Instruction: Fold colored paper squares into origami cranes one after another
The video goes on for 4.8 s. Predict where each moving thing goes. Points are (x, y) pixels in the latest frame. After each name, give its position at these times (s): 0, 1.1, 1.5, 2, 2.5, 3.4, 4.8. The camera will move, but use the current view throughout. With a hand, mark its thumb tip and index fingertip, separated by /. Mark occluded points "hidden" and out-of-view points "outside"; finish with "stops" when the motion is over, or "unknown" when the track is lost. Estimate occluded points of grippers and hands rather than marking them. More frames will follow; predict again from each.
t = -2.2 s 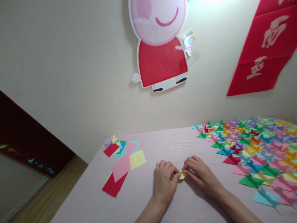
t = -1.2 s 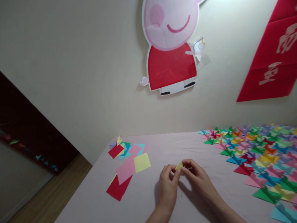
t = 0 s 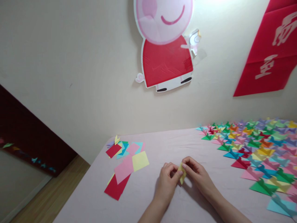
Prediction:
small yellow origami crane: (182, 173) (178, 169) (178, 170) (177, 169) (180, 169) (181, 170) (182, 164)
left hand: (181, 169)/(182, 175) (178, 166)/(178, 174) (178, 166)/(177, 173) (176, 166)/(177, 171) (177, 167)/(178, 168) (178, 165)/(177, 169) (182, 169)/(182, 177)
right hand: (182, 164)/(183, 169) (180, 165)/(182, 171) (181, 165)/(182, 171) (180, 167)/(182, 174) (178, 167)/(182, 174) (179, 166)/(184, 174) (182, 162)/(185, 169)

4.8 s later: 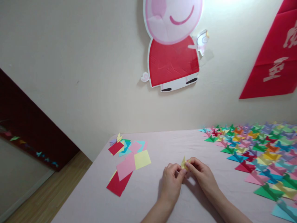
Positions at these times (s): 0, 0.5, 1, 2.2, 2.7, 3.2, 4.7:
left hand: (185, 169)/(185, 178) (186, 173)/(185, 180) (179, 167)/(182, 165) (179, 166)/(179, 171) (182, 165)/(180, 171) (183, 169)/(180, 170) (178, 165)/(178, 169)
right hand: (185, 162)/(188, 170) (188, 160)/(189, 165) (186, 163)/(187, 168) (184, 167)/(182, 169) (184, 168)/(181, 170) (185, 169)/(182, 171) (184, 164)/(181, 158)

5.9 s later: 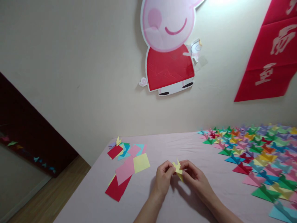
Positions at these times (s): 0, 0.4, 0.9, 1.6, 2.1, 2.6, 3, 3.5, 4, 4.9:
small yellow origami crane: (178, 170) (180, 170) (179, 167) (178, 166) (181, 170) (181, 171) (183, 173) (184, 172) (181, 167) (180, 169)
left hand: (175, 168)/(173, 173) (181, 170)/(177, 175) (179, 167)/(177, 171) (179, 168)/(172, 169) (183, 174)/(182, 172) (184, 175)/(184, 179) (182, 174)/(182, 179) (182, 173)/(182, 178) (182, 173)/(182, 175) (178, 173)/(183, 173)
right hand: (180, 171)/(181, 173) (182, 168)/(184, 166) (180, 167)/(182, 171) (181, 167)/(183, 164) (180, 169)/(183, 173) (182, 167)/(188, 173) (181, 168)/(184, 174) (183, 165)/(186, 174) (186, 162)/(184, 162) (181, 170)/(183, 175)

